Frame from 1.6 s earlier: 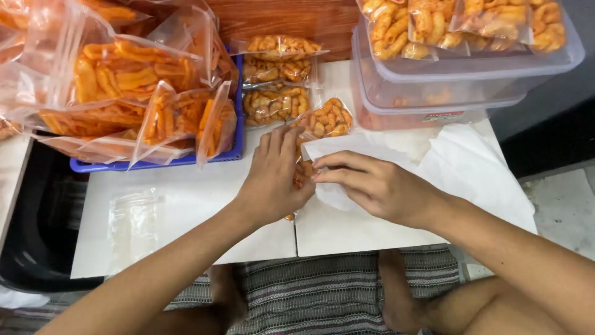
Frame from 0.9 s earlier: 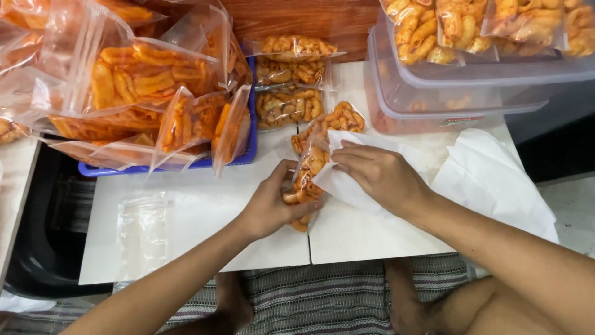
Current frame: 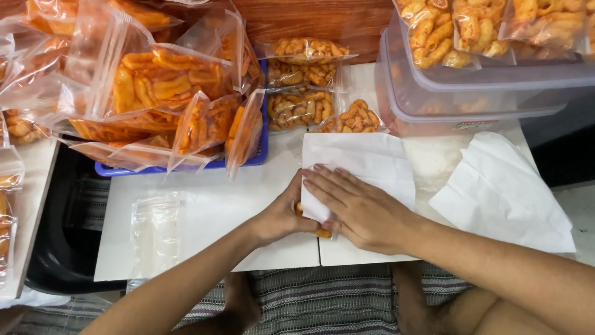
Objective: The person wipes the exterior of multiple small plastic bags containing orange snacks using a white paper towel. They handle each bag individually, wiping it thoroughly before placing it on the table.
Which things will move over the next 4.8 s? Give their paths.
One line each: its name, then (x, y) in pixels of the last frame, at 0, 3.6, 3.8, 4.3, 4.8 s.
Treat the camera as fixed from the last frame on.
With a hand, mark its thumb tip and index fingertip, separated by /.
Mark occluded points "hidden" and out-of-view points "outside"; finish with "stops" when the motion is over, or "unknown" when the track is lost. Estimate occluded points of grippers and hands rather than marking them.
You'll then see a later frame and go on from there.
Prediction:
white paper towel: (358, 172) (371, 190) (364, 182) (360, 168) (351, 165)
small bag of orange snacks: (314, 221) (314, 196) (314, 196) (314, 208) (318, 233)
left hand: (320, 228)/(328, 171) (169, 326)/(181, 333) (276, 228)/(278, 223) (306, 175)/(303, 168) (350, 209)/(308, 170)
right hand: (321, 224)/(304, 182) (349, 213)/(320, 190) (325, 217)/(318, 188) (330, 218)/(316, 185) (334, 216)/(319, 180)

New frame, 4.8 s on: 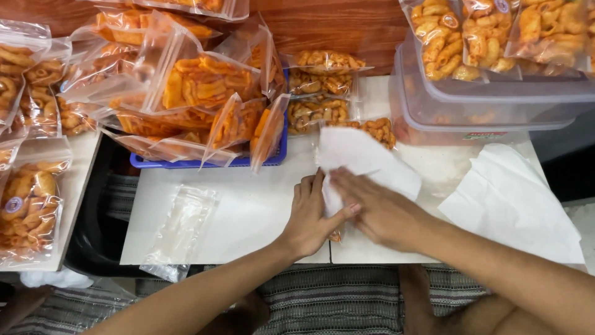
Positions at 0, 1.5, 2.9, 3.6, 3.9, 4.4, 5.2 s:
white paper towel: (364, 169) (333, 174) (366, 138) (353, 140) (331, 158) (328, 167) (338, 156)
small bag of orange snacks: (333, 228) hidden (315, 179) (315, 188) (309, 203) (319, 219) (318, 214)
left hand: (363, 207)/(324, 172) (306, 169)/(323, 181) (313, 173)/(292, 140) (339, 192)/(310, 155) (294, 148)/(320, 146) (286, 159)/(309, 160) (287, 138)/(331, 136)
right hand: (347, 216)/(334, 182) (329, 238)/(307, 204) (361, 165)/(352, 151) (352, 159)/(339, 144) (322, 203)/(304, 173) (326, 211)/(303, 190) (327, 230)/(315, 178)

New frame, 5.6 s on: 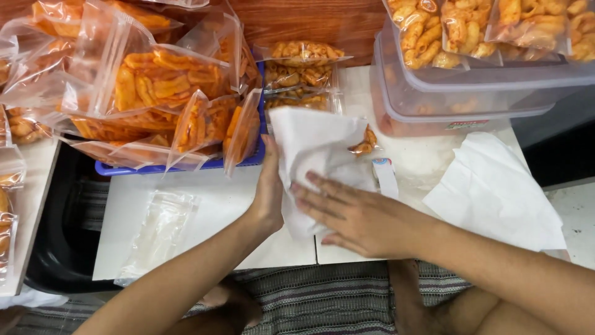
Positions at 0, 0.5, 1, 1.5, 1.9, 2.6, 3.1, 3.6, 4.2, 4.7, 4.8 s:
white paper towel: (318, 160) (332, 121) (312, 140) (302, 146) (320, 145) (308, 166) (324, 153) (337, 143) (329, 149) (376, 176) (380, 169)
small bag of orange snacks: (310, 205) (319, 192) (317, 223) (323, 217) (308, 206) (303, 206) (300, 205) (322, 195) (323, 227) (328, 173) (328, 166)
left hand: (262, 135)/(301, 126) (281, 141)/(316, 142) (293, 148)/(311, 139) (291, 140)/(324, 135) (283, 131)/(329, 135) (249, 128)/(318, 134) (270, 133)/(323, 133) (308, 174)/(334, 158) (344, 229)/(351, 176) (345, 205)/(327, 148) (345, 187)/(320, 129)
right hand: (322, 237)/(297, 200) (322, 198)/(304, 163) (324, 234)/(297, 181) (316, 222)/(296, 165) (325, 247)/(303, 184) (307, 267)/(305, 218) (324, 259)/(319, 207) (321, 226)/(323, 187) (335, 258)/(312, 181) (350, 161)/(348, 160) (352, 157)/(353, 152)

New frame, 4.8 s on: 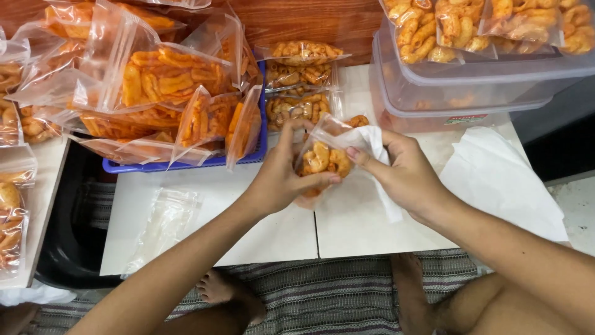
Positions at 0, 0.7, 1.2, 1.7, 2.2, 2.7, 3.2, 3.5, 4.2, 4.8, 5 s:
white paper towel: (375, 163) (381, 182) (345, 145) (337, 124) (324, 156) (359, 138) (354, 136) (367, 127) (359, 133) (334, 128) (326, 122)
small bag of orange snacks: (324, 160) (329, 170) (310, 169) (293, 195) (295, 181) (298, 166) (296, 181) (291, 208) (280, 176) stops
small bag of orange snacks: (355, 123) (355, 123) (355, 123) (355, 123) (355, 123) (355, 123) (355, 123) (355, 123) (339, 150) (312, 150) (314, 142)
left hand: (340, 180)/(315, 125) (334, 196)/(341, 128) (331, 173)/(333, 116) (302, 138)/(318, 129) (290, 140)/(305, 131) (289, 158)/(312, 135) (299, 178)/(305, 137) (298, 176)/(290, 145) (324, 177)/(321, 148) (316, 148)/(322, 148) (307, 132)/(314, 137)
right hand: (347, 152)/(348, 147) (343, 163)/(347, 158) (339, 212)/(313, 150) (315, 206)/(305, 149) (318, 216)/(297, 195) (385, 123)/(366, 125) (380, 119)/(373, 133) (400, 105)/(387, 121) (388, 111)/(379, 131) (334, 169)/(328, 160) (323, 187)/(320, 157)

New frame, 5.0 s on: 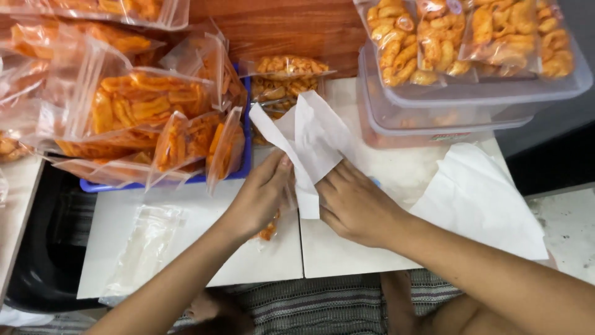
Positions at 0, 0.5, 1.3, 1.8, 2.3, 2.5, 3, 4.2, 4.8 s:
white paper towel: (311, 144) (327, 153) (334, 190) (322, 182) (316, 237) (328, 184) (321, 243) (328, 217) (324, 202)
small bag of orange snacks: (290, 181) (323, 154) (306, 206) (319, 239) (321, 193) (318, 225) (316, 193) (312, 232) (314, 248)
left hand: (291, 155)/(300, 158) (328, 213)/(309, 140) (271, 183)/(313, 166) (291, 193)/(317, 178) (283, 196)/(315, 192) (284, 198)/(320, 186) (287, 198)/(319, 185) (309, 206)/(327, 199) (290, 201)/(316, 185)
right hand: (308, 211)/(306, 179) (324, 222)/(313, 194) (314, 288)/(311, 239) (321, 277)/(316, 230) (332, 325)/(324, 265) (323, 279)/(323, 220) outside/(320, 268) (326, 251)/(320, 201) (343, 250)/(325, 216)

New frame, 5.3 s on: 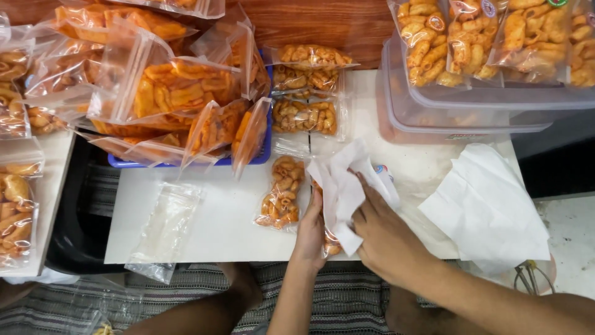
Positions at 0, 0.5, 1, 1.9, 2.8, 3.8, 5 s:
white paper towel: (344, 191) (344, 201) (346, 188) (350, 189) (370, 183) (324, 213) (327, 189)
small bag of orange snacks: (327, 228) hidden hidden (326, 209) (334, 182) (329, 176) (334, 226)
left hand: (317, 190)/(335, 176) (311, 190)/(337, 177) (305, 195)/(336, 182) (335, 205)/(334, 186) (332, 199)/(314, 164) (306, 187)/(335, 171) (320, 204)/(339, 189)
right hand: (357, 236)/(343, 198) (340, 244)/(336, 201) (340, 233)/(336, 182) (350, 228)/(340, 194) (356, 217)/(348, 210) (346, 228)/(340, 220) (344, 210)/(337, 198)

